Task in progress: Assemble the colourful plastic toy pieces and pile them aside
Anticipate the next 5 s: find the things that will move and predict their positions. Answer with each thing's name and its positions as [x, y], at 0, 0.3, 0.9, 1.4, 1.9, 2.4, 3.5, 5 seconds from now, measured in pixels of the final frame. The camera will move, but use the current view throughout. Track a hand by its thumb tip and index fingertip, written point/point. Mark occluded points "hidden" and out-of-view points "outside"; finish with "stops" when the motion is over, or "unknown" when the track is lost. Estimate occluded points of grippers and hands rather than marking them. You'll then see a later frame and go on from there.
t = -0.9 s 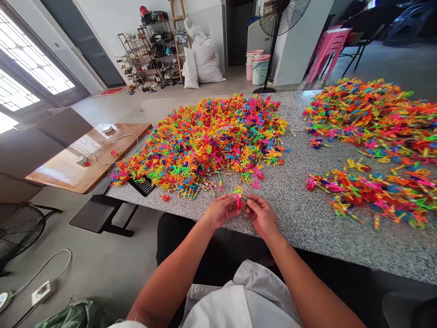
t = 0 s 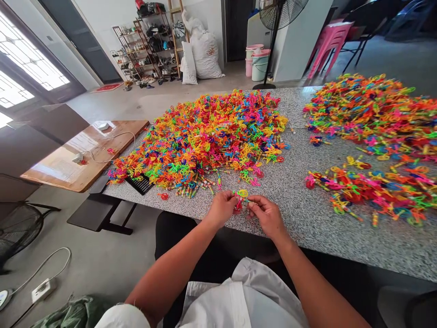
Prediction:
pink and lime plastic toy piece: [240, 200] [241, 199] [287, 193] hidden hidden hidden hidden hidden
yellow plastic toy piece: hidden hidden hidden [230, 185] [212, 182] [228, 185] [235, 193] hidden
left hand: [243, 196]/[238, 203] [242, 198]/[238, 205] [250, 182]/[249, 175] [228, 192]/[231, 186] [217, 185]/[209, 184] [225, 183]/[223, 184] [235, 187]/[233, 192] [225, 195]/[223, 186]
right hand: [248, 203]/[247, 200] [246, 206]/[245, 202] [288, 179]/[287, 178] [244, 178]/[240, 177] [228, 197]/[229, 198] [235, 191]/[238, 190] [239, 197]/[238, 194] [227, 174]/[227, 171]

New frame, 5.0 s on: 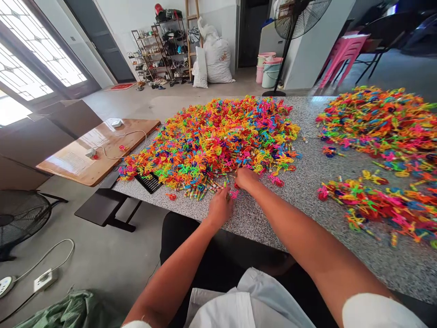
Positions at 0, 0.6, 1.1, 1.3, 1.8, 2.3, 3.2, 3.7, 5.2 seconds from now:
small striped toy stick: hidden [249, 199] [259, 207] [250, 205] [250, 206] [247, 205] hidden hidden [263, 202]
small yellow plastic toy piece: hidden [244, 184] [244, 184] [244, 184] [246, 188] [221, 184] [207, 190] hidden hidden
left hand: [234, 200]/[233, 190] [232, 192]/[229, 193] [169, 166]/[161, 162] [225, 186]/[224, 177] [242, 190]/[242, 188] [222, 188]/[218, 181] [213, 191]/[209, 196] [160, 165]/[150, 160] [153, 164]/[150, 159]
right hand: [237, 179]/[236, 176] [250, 199]/[253, 200] [261, 207]/[263, 209] [252, 205]/[253, 206] [252, 209]/[252, 208] [252, 207]/[251, 204] [241, 191]/[243, 188] [257, 197]/[255, 195] [263, 203]/[261, 200]

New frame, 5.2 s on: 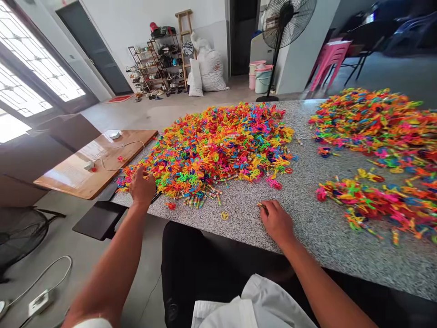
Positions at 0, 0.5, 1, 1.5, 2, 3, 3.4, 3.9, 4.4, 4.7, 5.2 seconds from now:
small striped toy stick: [260, 206] [268, 206] [268, 209] [268, 209] [266, 208] [286, 212] [271, 216] [268, 217] [267, 217] [267, 220] [270, 222]
pink plastic toy piece: [274, 183] [274, 183] [274, 183] [274, 183] [274, 183] [273, 197] [262, 211] [262, 221] [263, 224] [263, 225] [264, 230]
left hand: [148, 174]/[145, 168] [252, 206]/[253, 202] [211, 221]/[214, 217] [154, 194]/[156, 196] [205, 196]/[201, 197] [271, 195]/[274, 196] [261, 210]/[257, 193] [263, 218]/[261, 202] [264, 222]/[263, 200] [262, 221]/[263, 200] [261, 224]/[268, 207]
right hand: [260, 207]/[258, 204] [268, 212]/[271, 208] [268, 213]/[269, 211] [267, 214]/[269, 212] [267, 213]/[268, 211] [288, 214]/[285, 215] [274, 215]/[272, 214] [272, 216]/[269, 216] [271, 218]/[268, 219] [271, 219]/[269, 220] [274, 223]/[272, 225]

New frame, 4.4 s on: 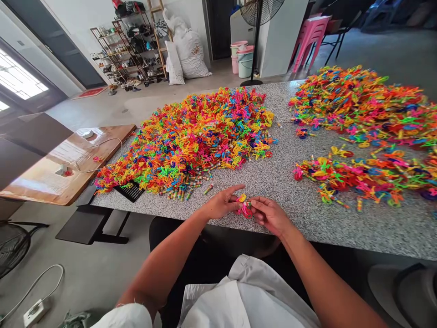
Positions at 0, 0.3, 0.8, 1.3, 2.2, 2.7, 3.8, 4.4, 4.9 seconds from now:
small striped toy stick: [249, 202] [249, 205] [252, 207] [257, 204] hidden hidden hidden hidden hidden
yellow looped plastic toy piece: hidden hidden hidden hidden [231, 173] [215, 185] [215, 183] [214, 183] [224, 187]
magenta plastic toy piece: hidden hidden hidden hidden [238, 174] [223, 198] [224, 194] [227, 191] [233, 199]
left hand: [246, 207]/[246, 187] [245, 206]/[246, 186] [244, 209]/[251, 192] [250, 204]/[254, 187] [228, 181]/[229, 179] [219, 190]/[216, 191] [219, 185]/[217, 186] [219, 184]/[219, 186] [227, 189]/[227, 190]
right hand: [251, 202]/[250, 204] [252, 204]/[251, 204] [254, 207]/[254, 209] [259, 206]/[257, 206] [255, 170]/[252, 169] [246, 164]/[250, 166] [252, 185]/[251, 183] [246, 188]/[248, 190] [233, 189]/[229, 182]

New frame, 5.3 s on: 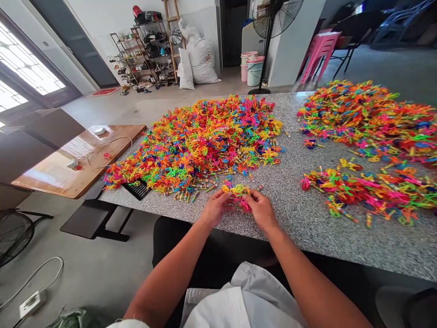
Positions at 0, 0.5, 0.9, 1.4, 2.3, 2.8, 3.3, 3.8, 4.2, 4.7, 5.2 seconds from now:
yellow looped plastic toy piece: [234, 190] [235, 190] [235, 190] [237, 194] [237, 193] [236, 194] [234, 195] [241, 201] [242, 202] [244, 203] [337, 178]
magenta plastic toy piece: [244, 204] [247, 206] [242, 207] [243, 209] [241, 210] [244, 213] [265, 179] stops
small striped toy stick: hidden hidden hidden hidden hidden hidden [252, 196] [246, 204] [247, 206] [250, 208] [341, 189]
left hand: [233, 194]/[233, 193] [235, 193]/[234, 196] [235, 192]/[235, 195] [235, 197]/[235, 198] [236, 197]/[236, 200] [233, 196]/[231, 200] [234, 199]/[233, 199] [241, 203]/[242, 204] [244, 207]/[242, 209] [243, 208]/[245, 211] [260, 190]/[262, 187]
right hand: [241, 194]/[241, 193] [244, 195]/[245, 194] [244, 196]/[244, 195] [243, 197]/[243, 196] [245, 204]/[243, 201] [246, 204]/[242, 201] [250, 197]/[248, 195] [251, 197]/[246, 201] [249, 199]/[252, 206] [248, 203]/[254, 209] [342, 186]/[328, 189]

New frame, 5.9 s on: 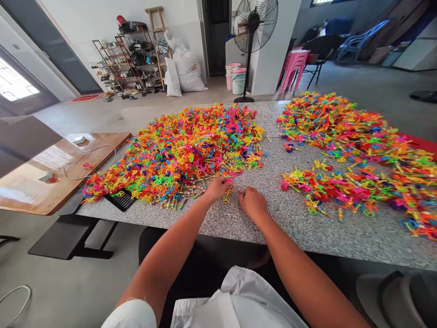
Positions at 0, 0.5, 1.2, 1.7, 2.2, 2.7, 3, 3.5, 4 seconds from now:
magenta plastic toy piece: [229, 181] [221, 195] [223, 201] [225, 200] hidden hidden hidden hidden hidden
yellow wheeled plastic toy piece: [227, 196] hidden hidden hidden [224, 197] [217, 207] [219, 202] [224, 204] [230, 205]
left hand: [232, 184]/[229, 188] [223, 194]/[225, 196] [224, 198]/[224, 199] [226, 199]/[222, 206] [223, 196]/[220, 192] [219, 207]/[213, 208] [220, 200]/[216, 202] [225, 204]/[223, 206] [230, 206]/[228, 212]
right hand: [241, 193]/[243, 194] [231, 198]/[231, 197] [233, 201]/[232, 201] [233, 203]/[232, 204] [278, 180]/[274, 181] [232, 187]/[229, 185] [228, 203]/[227, 201] [231, 209]/[230, 206] [235, 210]/[232, 209]

